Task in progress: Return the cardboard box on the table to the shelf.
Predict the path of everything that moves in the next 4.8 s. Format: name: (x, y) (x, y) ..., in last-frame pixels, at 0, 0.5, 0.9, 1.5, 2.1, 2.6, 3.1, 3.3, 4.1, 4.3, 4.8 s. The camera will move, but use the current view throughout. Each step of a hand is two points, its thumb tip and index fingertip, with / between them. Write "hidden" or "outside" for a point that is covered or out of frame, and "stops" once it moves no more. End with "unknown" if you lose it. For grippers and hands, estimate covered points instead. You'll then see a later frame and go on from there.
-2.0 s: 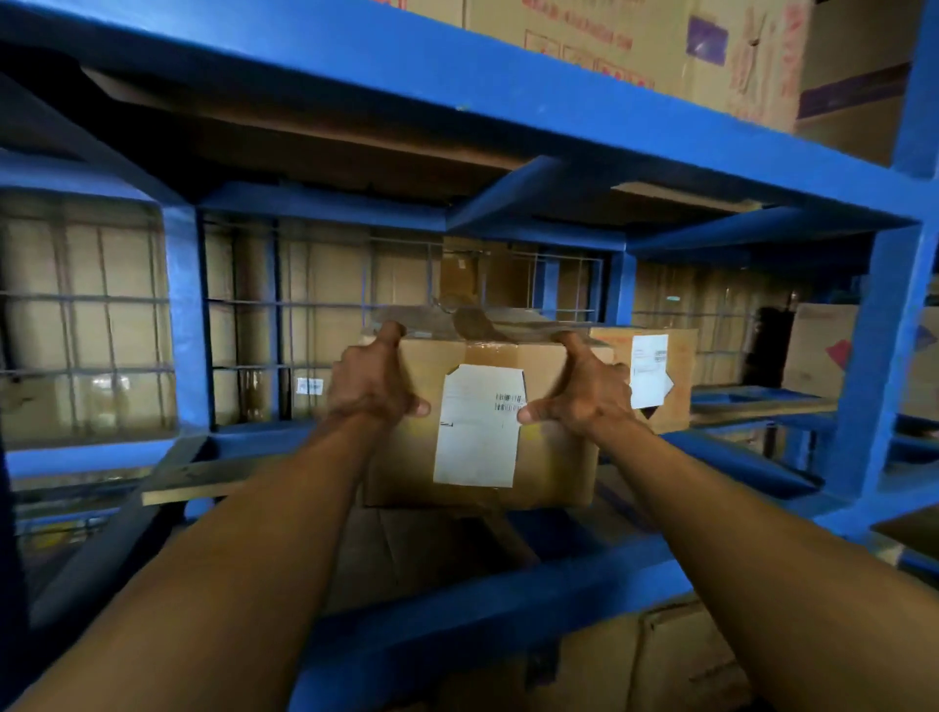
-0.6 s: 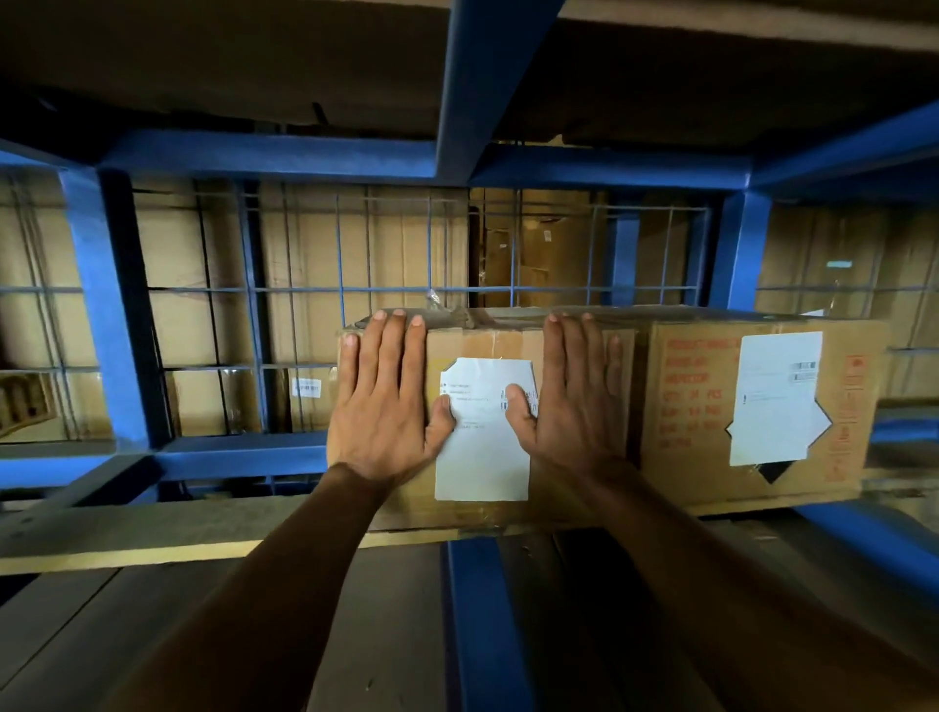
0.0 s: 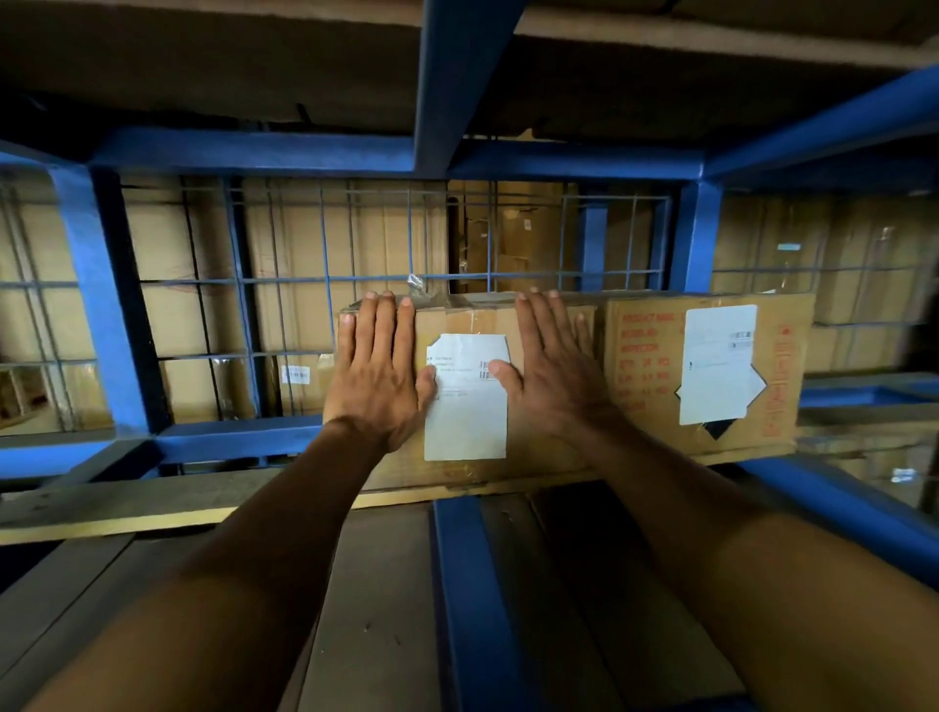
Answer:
left hand: (431, 363)/(396, 300) (636, 394)/(593, 342) outside unknown
right hand: (495, 359)/(523, 295) (734, 394)/(766, 358) outside unknown

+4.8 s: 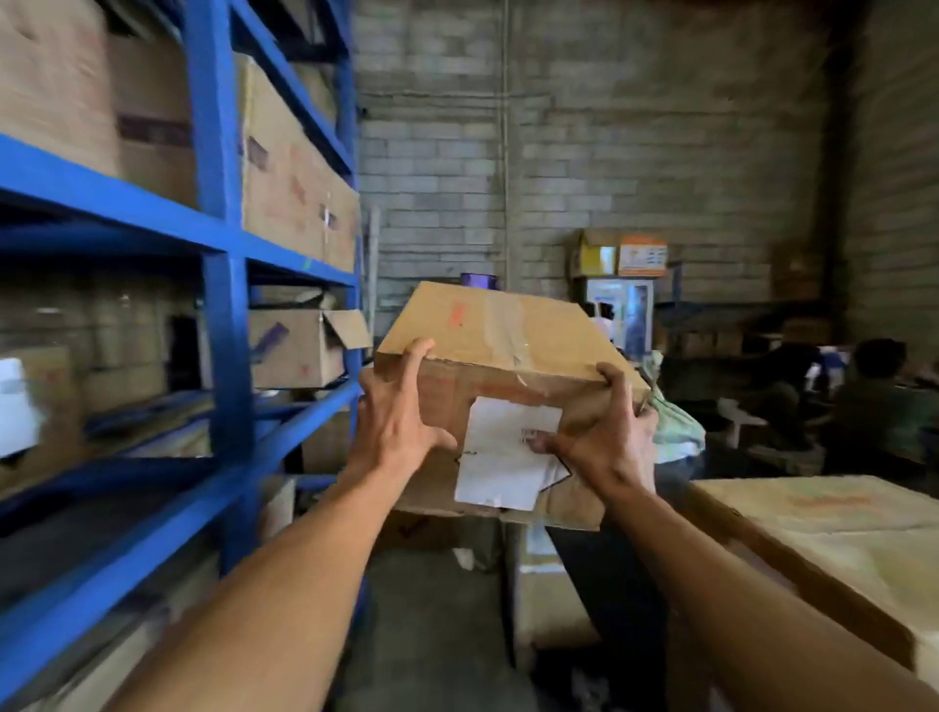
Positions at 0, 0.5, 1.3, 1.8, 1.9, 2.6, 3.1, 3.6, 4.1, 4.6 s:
cardboard box with red print and white label: (506, 408) (165, 534) hidden hidden hidden hidden hidden hidden hidden hidden
left hand: (466, 448)/(429, 342) outside unknown
right hand: (527, 437)/(594, 363) (214, 615)/(331, 429) unknown

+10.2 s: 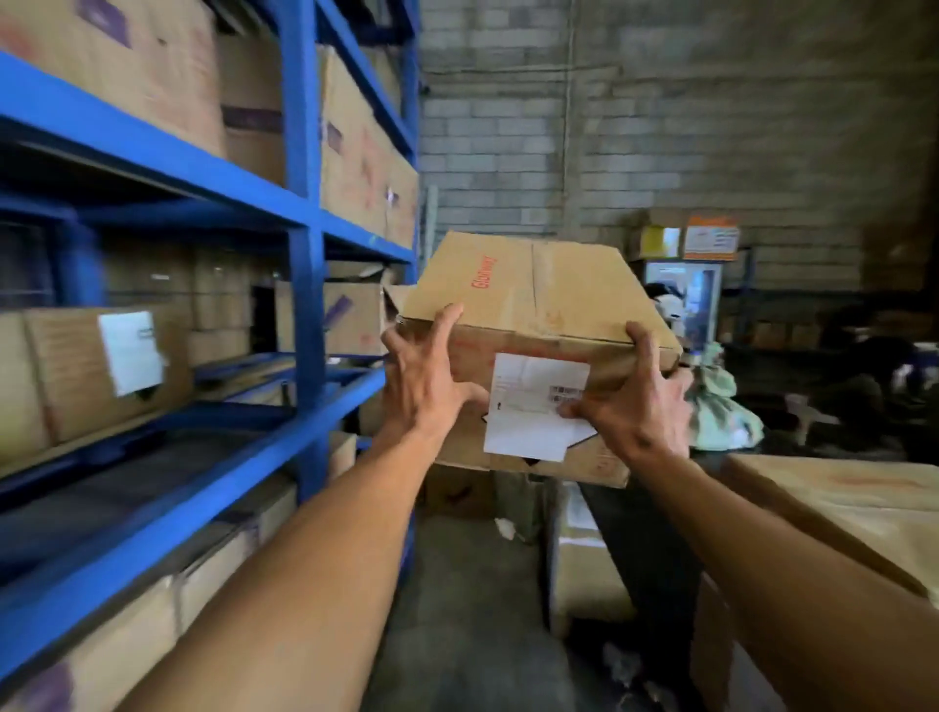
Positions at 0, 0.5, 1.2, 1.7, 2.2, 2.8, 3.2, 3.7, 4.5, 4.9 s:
cardboard box with red print and white label: (531, 357) (197, 473) outside outside outside outside outside outside outside outside
left hand: (488, 396)/(455, 307) (46, 587)/outside unknown
right hand: (563, 399)/(629, 323) (237, 563)/(351, 394) outside outside outside outside outside outside outside (422, 376)/(440, 355)

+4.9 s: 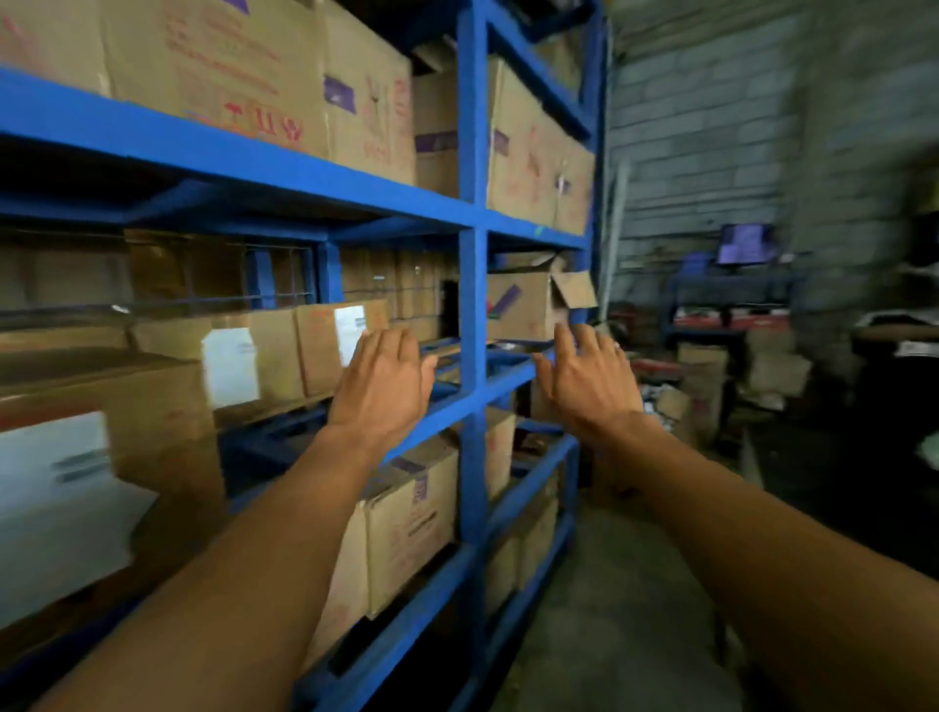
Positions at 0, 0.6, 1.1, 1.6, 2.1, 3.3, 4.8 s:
cardboard box with overlapping white labels: hidden outside outside outside outside outside (679, 404)
left hand: (429, 363)/(405, 354) (858, 327)/(835, 327) outside outside outside outside (646, 437)/(620, 353)
right hand: (539, 358)/(564, 340) outside outside outside outside outside (699, 438)/(752, 374)

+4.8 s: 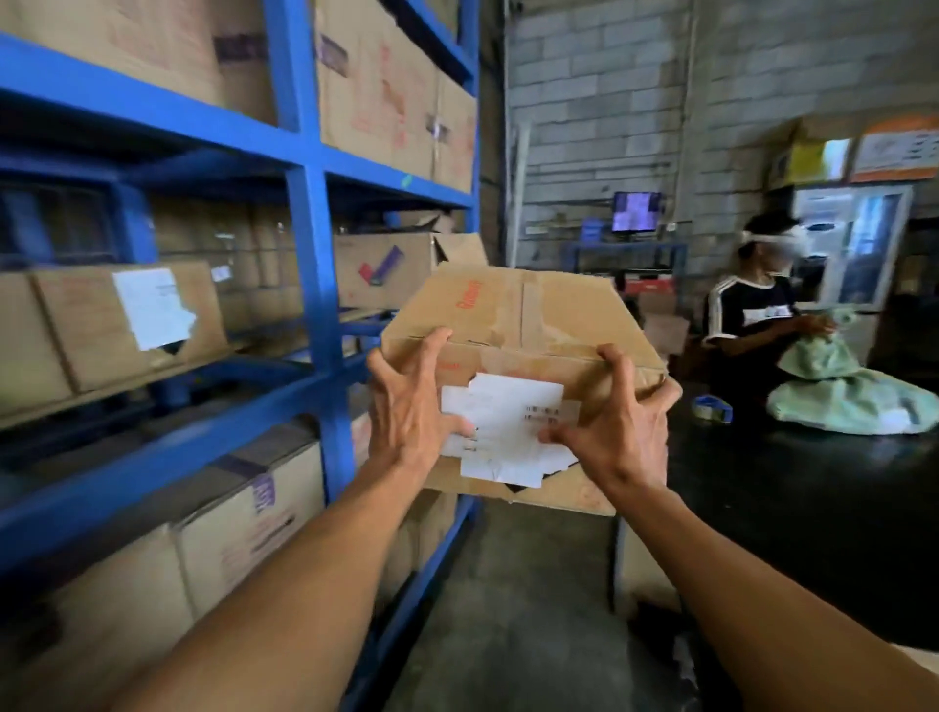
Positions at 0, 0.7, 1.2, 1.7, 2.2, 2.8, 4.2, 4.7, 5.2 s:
cardboard box with overlapping white labels: (521, 389) (70, 439) (56, 420) (56, 420) (1, 415) outside outside hidden hidden
left hand: (480, 434)/(444, 328) (19, 507)/outside outside outside outside outside (68, 382)/(30, 335) (476, 292)/(467, 298) (737, 308)/(732, 318)
right hand: (540, 432)/(598, 350) (154, 484)/(228, 336) (119, 451)/(155, 329) (102, 443)/(123, 321) (43, 408)/(92, 316) (8, 376)/(57, 306) (187, 362)/(215, 335) (538, 298)/(560, 300) (808, 319)/(846, 328)

